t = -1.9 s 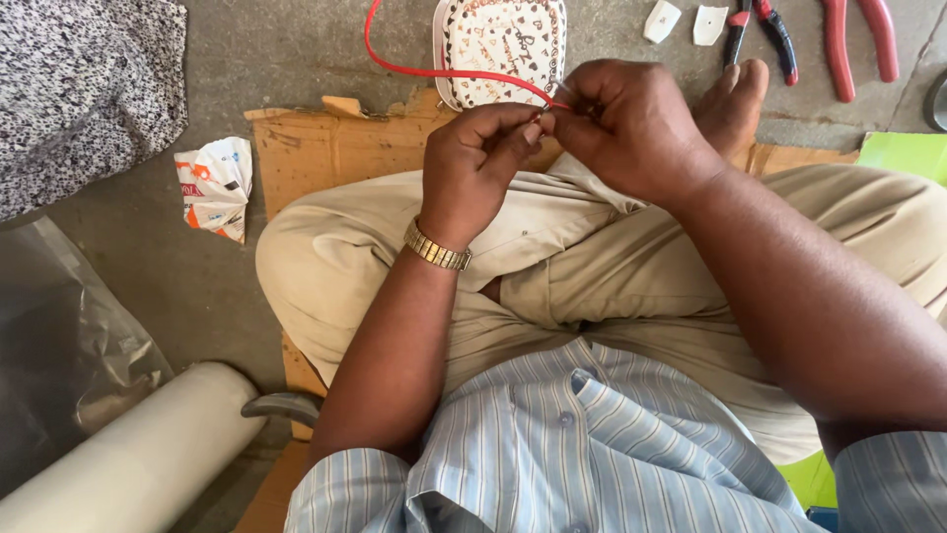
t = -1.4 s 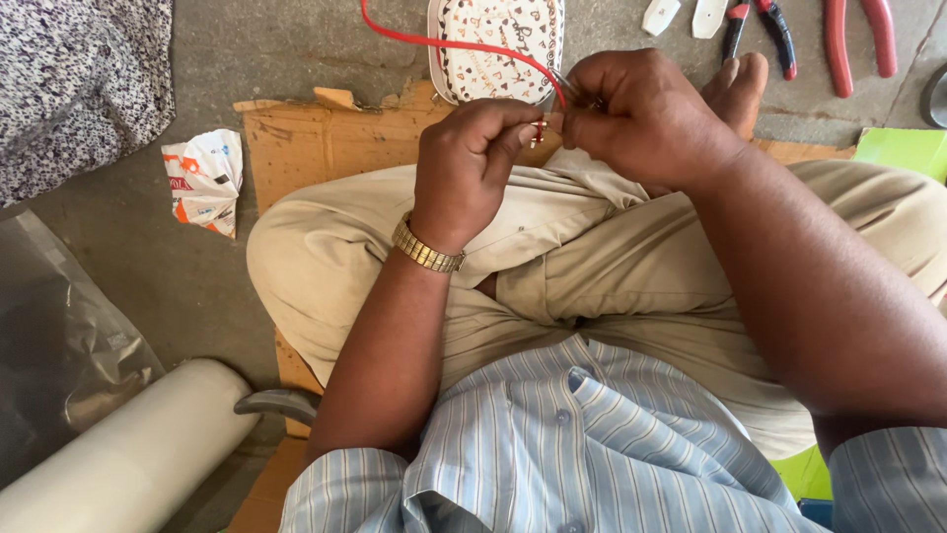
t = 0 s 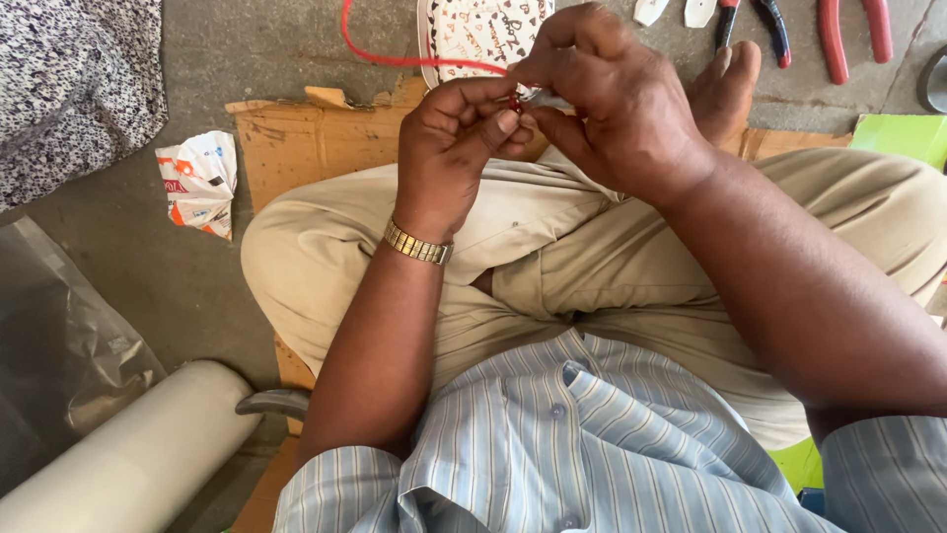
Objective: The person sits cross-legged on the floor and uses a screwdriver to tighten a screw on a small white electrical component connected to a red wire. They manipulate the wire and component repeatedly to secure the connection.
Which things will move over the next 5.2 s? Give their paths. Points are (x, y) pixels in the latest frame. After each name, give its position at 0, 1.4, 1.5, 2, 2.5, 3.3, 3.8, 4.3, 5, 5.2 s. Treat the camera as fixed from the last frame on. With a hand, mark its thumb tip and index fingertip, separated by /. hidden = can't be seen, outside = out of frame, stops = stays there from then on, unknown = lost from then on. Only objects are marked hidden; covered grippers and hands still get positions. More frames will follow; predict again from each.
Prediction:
red wire: (358, 53) (356, 48) (359, 57) (354, 55) (377, 73) (393, 62) (381, 60) stops
small red electrical connector: (515, 104) (514, 98) (511, 106) (512, 100) (527, 106) (529, 87) (476, 67) (481, 68) stops
yellow screwdriver: (559, 98) (559, 102) (554, 109) (566, 102) (569, 106) (566, 90) (538, 105) (537, 95) (544, 92) (545, 94)
left hand: (507, 113)/(510, 87) (495, 106)/(501, 91) (496, 108)/(497, 94) (497, 106)/(495, 94) (514, 109)/(510, 99) (503, 91)/(513, 92) (448, 59)/(463, 50) (456, 63)/(474, 59) stops
right hand: (533, 115)/(534, 74) (536, 108)/(522, 79) (529, 114)/(520, 92) (518, 113)/(529, 90) (526, 118)/(541, 98) (526, 99)/(539, 76) (537, 119)/(531, 76) (534, 106)/(527, 87) (546, 97)/(537, 79) (552, 96)/(537, 80)

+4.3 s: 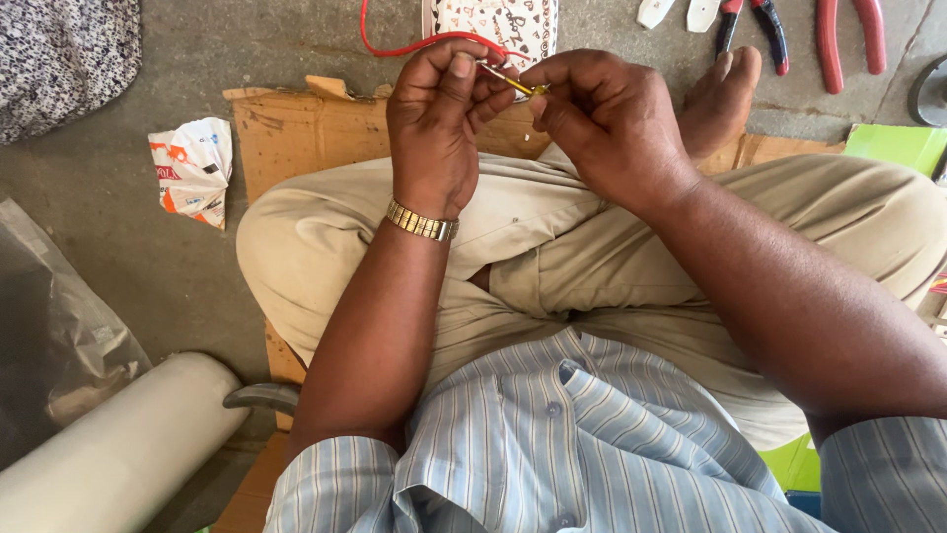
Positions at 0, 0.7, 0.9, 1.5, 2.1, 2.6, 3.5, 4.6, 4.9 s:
right hand: (536, 103)/(530, 85) (548, 95)/(539, 77) (554, 95)/(539, 78) (571, 94)/(546, 80) (554, 107)/(538, 93) (555, 103)/(539, 85) (557, 100)/(540, 91) (540, 112)/(538, 83) (546, 112)/(546, 85)

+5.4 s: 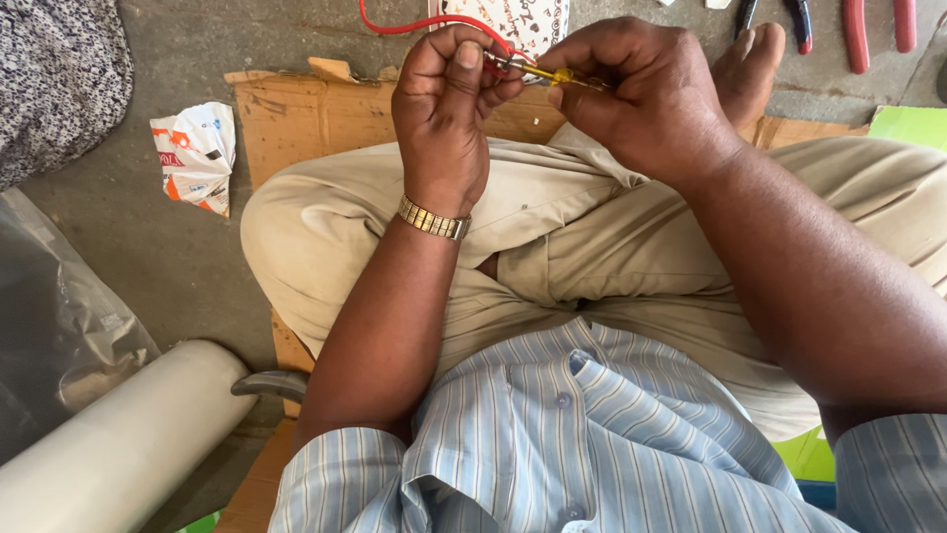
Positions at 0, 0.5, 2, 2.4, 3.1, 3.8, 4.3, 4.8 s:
red wire: (371, 28) (371, 25) (374, 33) (376, 35) (377, 35) (372, 34) (392, 40) (397, 49)
small red electrical connector: (494, 62) (497, 61) (494, 57) (495, 61) (501, 63) (505, 66) (541, 72) (547, 85)
yellow screwdriver: (562, 77) (566, 73) (565, 75) (566, 74) (569, 76) (603, 65) (621, 42) (634, 52)
left hand: (466, 46)/(483, 42) (468, 45)/(487, 43) (463, 43)/(485, 41) (463, 45)/(487, 43) (469, 48)/(492, 43) (480, 52)/(498, 53) (521, 72)/(531, 67) (540, 89)/(540, 86)
right hand: (557, 94)/(551, 66) (564, 92)/(551, 63) (566, 85)/(555, 66) (560, 88)/(551, 67) (564, 87)/(559, 69) (592, 68)/(594, 53) (555, 79)/(560, 62) (552, 93)/(556, 69)

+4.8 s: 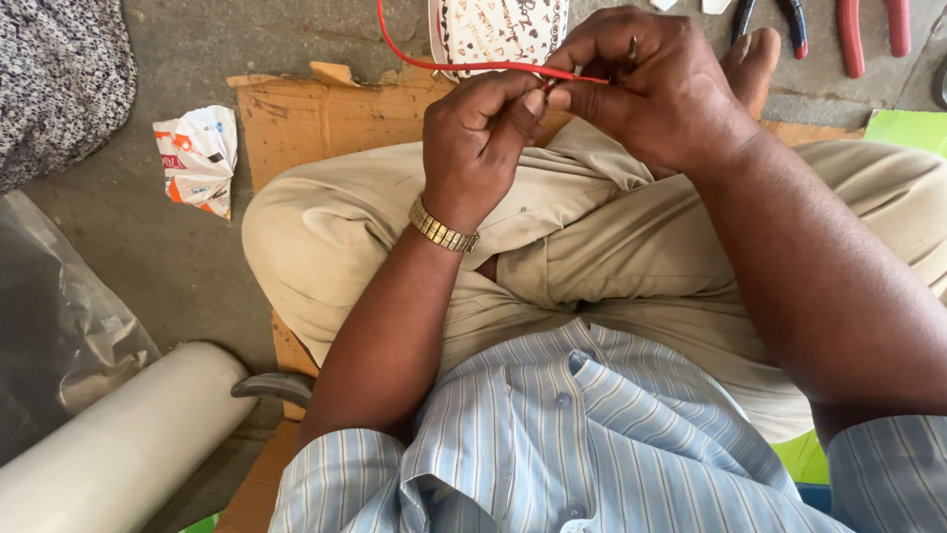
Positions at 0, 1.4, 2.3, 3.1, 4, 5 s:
red wire: (398, 53) (381, 36) (375, 35) (371, 29) (413, 46) (400, 51)
small red electrical connector: (546, 89) (513, 62) (518, 64) (533, 74) (505, 201) (499, 206)
yellow screwdriver: (632, 56) (578, 105) (580, 109) (631, 90) (568, 179) (551, 197)
left hand: (538, 92)/(538, 90) (496, 80)/(500, 68) (505, 81)/(505, 73) (519, 85)/(515, 72) (494, 200)/(488, 193) (488, 212)/(484, 207)
right hand: (551, 97)/(555, 73) (573, 115)/(562, 88) (578, 106)/(565, 86) (612, 109)/(612, 76) (543, 209)/(525, 196) (532, 210)/(517, 201)

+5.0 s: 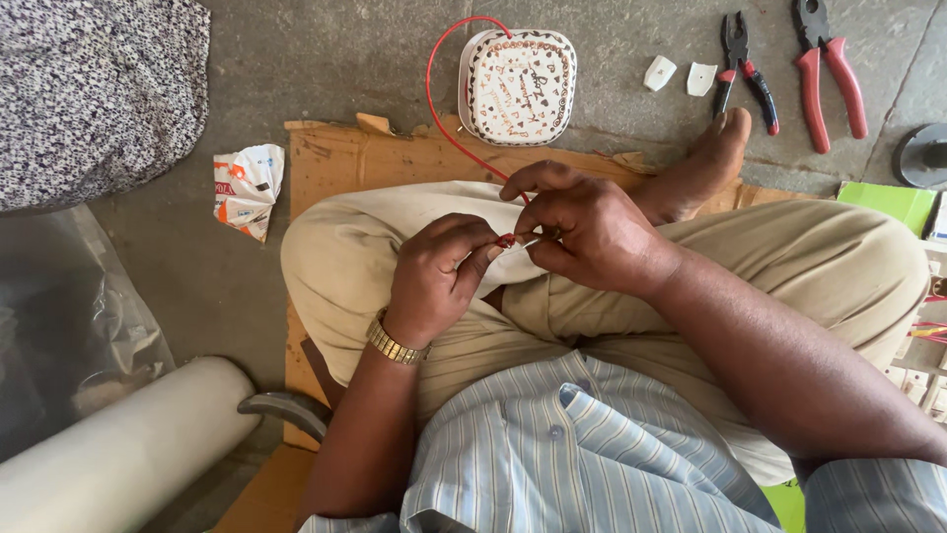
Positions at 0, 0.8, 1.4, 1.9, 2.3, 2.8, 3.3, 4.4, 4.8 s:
red wire: (431, 104) (436, 111) (437, 109) (434, 109) (430, 109) (426, 117) (425, 117) (431, 126) (436, 131)
small red electrical connector: (506, 240) (512, 249) (523, 249) (524, 246) (524, 240) (510, 226) (505, 228) (515, 234) (525, 242)
yellow screwdriver: (553, 234) (540, 249) (543, 246) (545, 244) (545, 242) (594, 222) (558, 243) (564, 247) (578, 251)
left hand: (496, 245)/(493, 239) (508, 252)/(503, 247) (511, 258)/(517, 246) (511, 246)/(516, 243) (508, 236)/(512, 236) (494, 221)/(496, 221) (486, 222)/(489, 219) (497, 231)/(503, 226) (507, 238)/(514, 235)
right hand: (536, 245)/(523, 236) (531, 256)/(529, 240) (538, 253)/(534, 239) (537, 247)/(534, 239) (536, 244)/(524, 233) (578, 226)/(578, 191) (568, 260)/(546, 229) (570, 261)/(549, 235) (563, 262)/(583, 243)

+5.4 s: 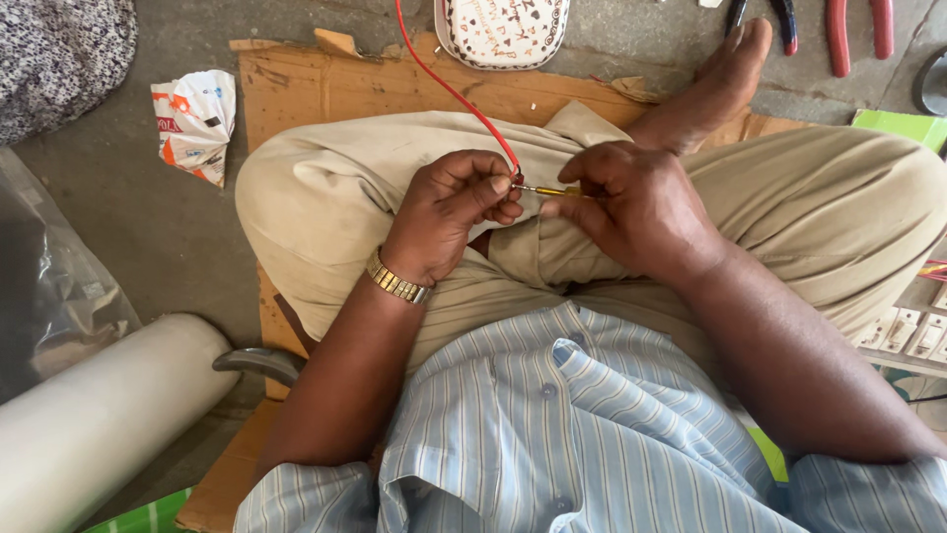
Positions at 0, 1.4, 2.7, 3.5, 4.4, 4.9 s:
small red electrical connector: (518, 182) (514, 181) (513, 194) stops
yellow screwdriver: (573, 192) (569, 189) (553, 211) (556, 217) (546, 220) (555, 217)
left hand: (498, 181)/(507, 175) (495, 182)/(503, 175) (494, 192)/(503, 193) (490, 189)/(500, 188) (486, 195)/(493, 195) (494, 191)/(501, 191)
right hand: (553, 212)/(575, 182) (554, 205)/(577, 186) (567, 241)/(545, 202) (565, 234)/(550, 200) (566, 254)/(536, 198) (562, 224)/(543, 206)

